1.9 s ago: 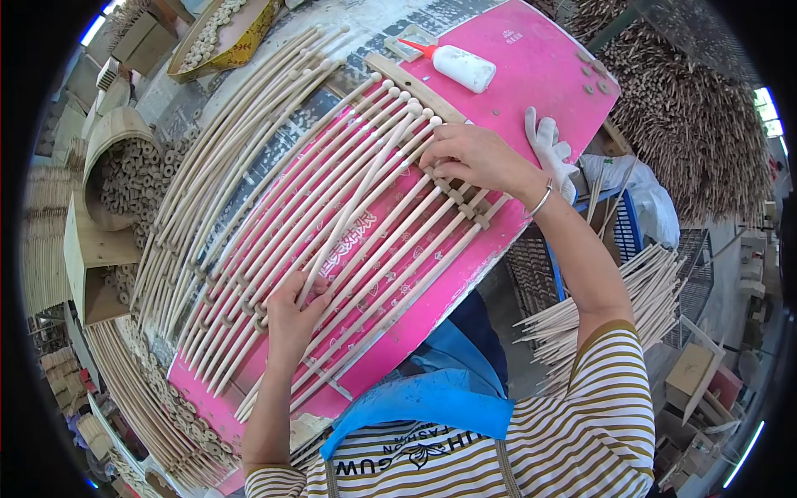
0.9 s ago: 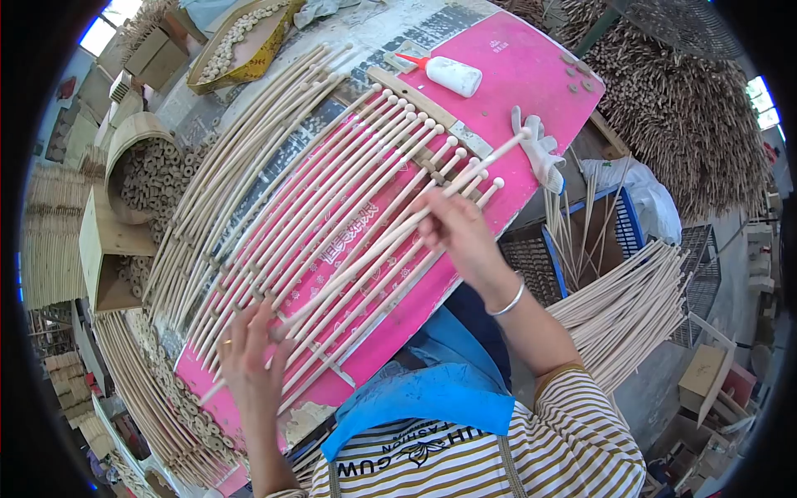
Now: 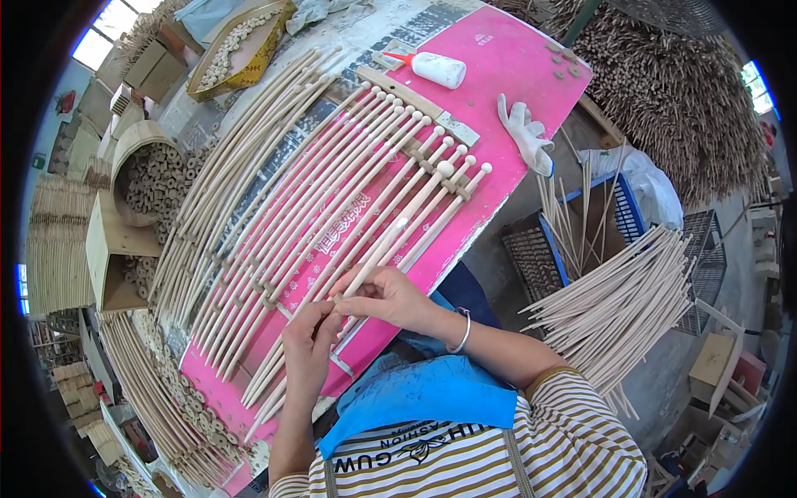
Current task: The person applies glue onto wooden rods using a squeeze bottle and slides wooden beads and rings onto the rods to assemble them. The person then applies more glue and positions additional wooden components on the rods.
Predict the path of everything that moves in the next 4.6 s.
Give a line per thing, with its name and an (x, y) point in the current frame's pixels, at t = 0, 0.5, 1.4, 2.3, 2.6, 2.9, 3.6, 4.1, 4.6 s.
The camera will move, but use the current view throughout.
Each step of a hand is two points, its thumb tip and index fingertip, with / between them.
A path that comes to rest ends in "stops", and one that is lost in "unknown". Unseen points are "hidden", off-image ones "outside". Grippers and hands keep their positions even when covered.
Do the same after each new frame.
ball-tipped wooden rod with ring: (360, 276) (353, 292) (376, 265) (369, 245) (368, 245) (368, 245) hidden hidden hidden
ball-tipped wooden rod with ring: (311, 237) (311, 237) (311, 237) (311, 237) (311, 237) (315, 236) (343, 250) (333, 280) (326, 293)
left hand: (335, 314)/(335, 310) (334, 317)/(335, 310) (354, 283)/(354, 272) (360, 244)/(353, 226) (307, 258)/(307, 238) (294, 258)/(299, 237) (264, 344)/(256, 329) (306, 312)/(283, 271) (297, 336)/(290, 304)
right hand: (343, 303)/(332, 291) (395, 228)/(390, 226) (443, 200)/(440, 202) (476, 194)/(467, 193) (466, 201)/(458, 198) (422, 218)/(414, 211) (358, 198)/(343, 217) (307, 299)/(300, 288) (346, 234)/(334, 225)

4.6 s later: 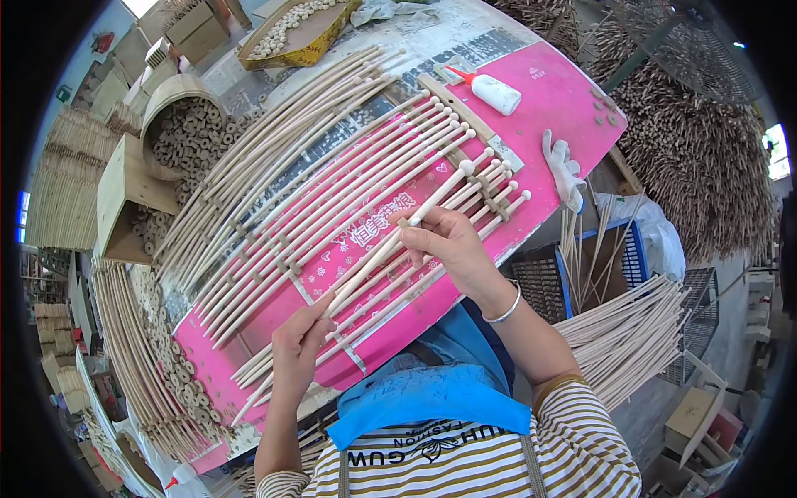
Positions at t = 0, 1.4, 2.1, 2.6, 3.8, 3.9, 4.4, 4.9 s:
ball-tipped wooden rod with ring: (352, 285) (363, 270) (395, 246) (395, 246) hidden hidden hidden hidden
ball-tipped wooden rod with ring: (330, 229) (330, 229) (330, 229) (330, 229) (348, 254) (348, 253) (347, 270) (347, 266)
left hand: (325, 322)/(324, 289) (326, 297)/(330, 275) (365, 228)/(369, 213) (351, 229)/(355, 208) (315, 284)/(312, 248) (333, 271)/(324, 228) (321, 293)/(318, 261) (317, 297)/(322, 271)
right hand: (406, 230)/(392, 219) (439, 202)/(429, 199) (500, 159)/(492, 160) (506, 166)/(497, 163) (362, 219)/(347, 233) (348, 233)/(335, 245) (392, 210)/(377, 201) (416, 195)/(401, 189)

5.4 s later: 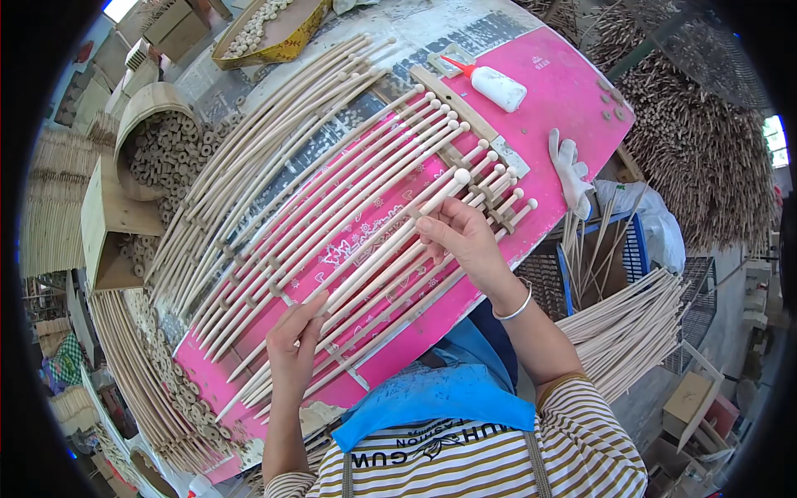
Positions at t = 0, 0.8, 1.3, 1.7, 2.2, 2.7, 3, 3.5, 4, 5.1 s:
ball-tipped wooden rod with ring: (347, 286) (356, 235) (357, 229) hidden hidden hidden hidden hidden hidden hidden
ball-tipped wooden rod with ring: (323, 232) (323, 232) (323, 232) (351, 249) (356, 252) (354, 264) (350, 287) (348, 293) stops
left hand: (319, 319)/(320, 293) (361, 234)/(367, 213) (332, 242)/(340, 218) (321, 276)/(336, 244) (278, 355)/(270, 324) (329, 320)/(305, 267) (331, 323)/(309, 271) (330, 322)/(307, 272) (322, 328)/(315, 293) (316, 320)/(322, 300)
right hand: (423, 217)/(414, 217) (495, 184)/(487, 176) (496, 181)/(487, 175) (411, 218)/(392, 217) (385, 217)/(368, 233) (342, 281)/(333, 281) (348, 298)/(338, 288) (361, 289)/(350, 274) (400, 244)/(388, 232) (425, 235)/(411, 219)

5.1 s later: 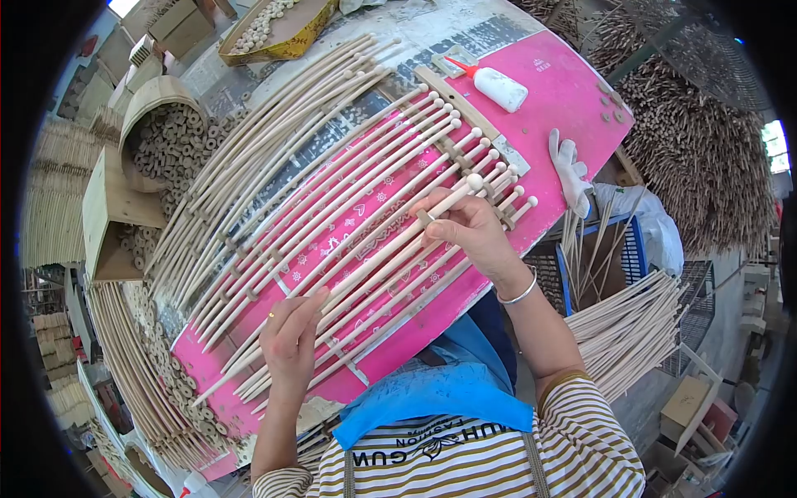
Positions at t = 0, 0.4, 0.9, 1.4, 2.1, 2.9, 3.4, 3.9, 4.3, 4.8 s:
ball-tipped wooden rod with ring: (349, 285) (352, 278) (350, 223) (360, 219) hidden hidden hidden hidden hidden hidden
ball-tipped wooden rod with ring: (314, 228) (314, 228) (314, 228) (314, 228) (356, 237) (350, 272) (351, 286) (344, 291) (347, 290) (358, 282)
left hand: (318, 311)/(324, 290) (317, 302)/(326, 281) (352, 217)/(358, 199) (350, 215)/(359, 194) (328, 262)/(346, 231) (306, 334)/(296, 291) (330, 320)/(312, 269) (312, 336)/(315, 308) (315, 330)/(316, 309) (325, 320)/(327, 299)
right hand: (428, 226)/(415, 211) (433, 201)/(427, 209) (489, 176)/(472, 189) (484, 184)/(469, 194) (404, 229)/(387, 229) (379, 247)/(363, 258) (356, 304)/(339, 285) (417, 235)/(401, 215) (432, 226)/(418, 215) (446, 235)/(433, 214)

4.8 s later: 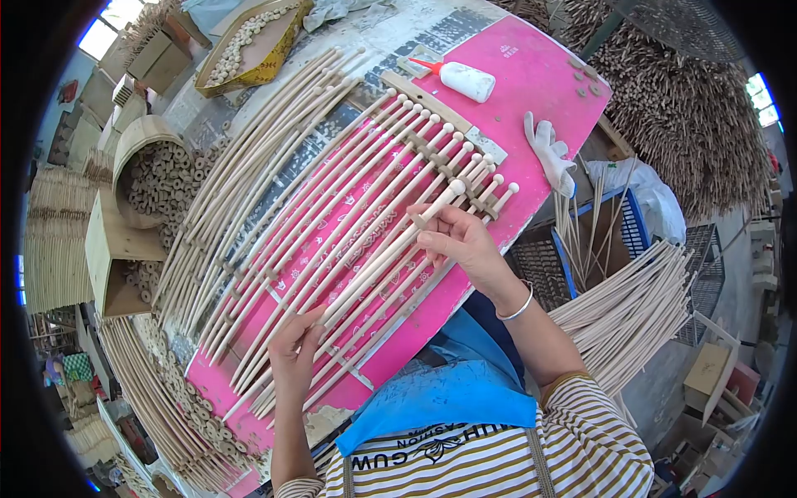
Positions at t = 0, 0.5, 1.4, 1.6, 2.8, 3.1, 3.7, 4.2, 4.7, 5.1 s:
ball-tipped wooden rod with ring: (350, 290) (353, 268) (358, 243) (349, 240) hidden hidden hidden hidden hidden hidden
ball-tipped wooden rod with ring: hidden hidden hidden hidden (285, 323) (303, 319) (325, 312) (329, 307) (330, 292) (320, 236)
left hand: (321, 330)/(320, 309) (326, 303)/(327, 284) (349, 253)/(349, 234) (315, 253)/(310, 228) (279, 350)/(270, 338) (313, 323)/(296, 297) (306, 349)/(300, 327) (305, 345)/(302, 326) (308, 330)/(307, 312) (310, 252)/(311, 235)
right hand: (422, 233)/(409, 214) (445, 209)/(435, 214) (458, 219)/(442, 219) (456, 225)/(439, 225) (337, 232)/(332, 247) (317, 283)/(311, 289) (376, 227)/(362, 223) (389, 228)/(379, 215) (402, 210)/(402, 215) (439, 178)/(432, 175)

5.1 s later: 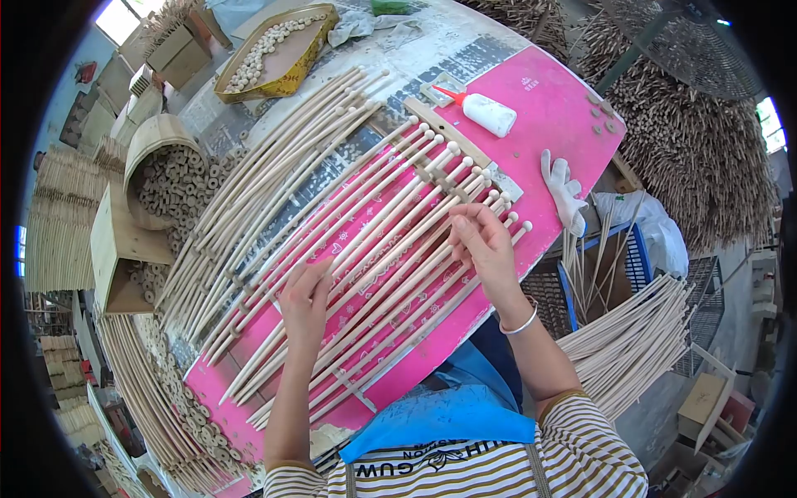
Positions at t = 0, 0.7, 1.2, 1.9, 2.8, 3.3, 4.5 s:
ball-tipped wooden rod with ring: hidden hidden hidden (370, 289) (342, 315) (358, 314) (344, 341)
left hand: (325, 277)/(328, 261) (337, 251)/(336, 238) (307, 255)/(312, 237) (282, 372)/(273, 346) (260, 375)/(241, 351) (264, 377)/(255, 366) (325, 362)/(324, 337)
right hand: (459, 217)/(452, 211) (456, 225)/(445, 219) (452, 243)/(440, 240) (416, 243)/(398, 264) (488, 213)/(468, 228) (477, 221)/(460, 236) (381, 307)/(366, 291)

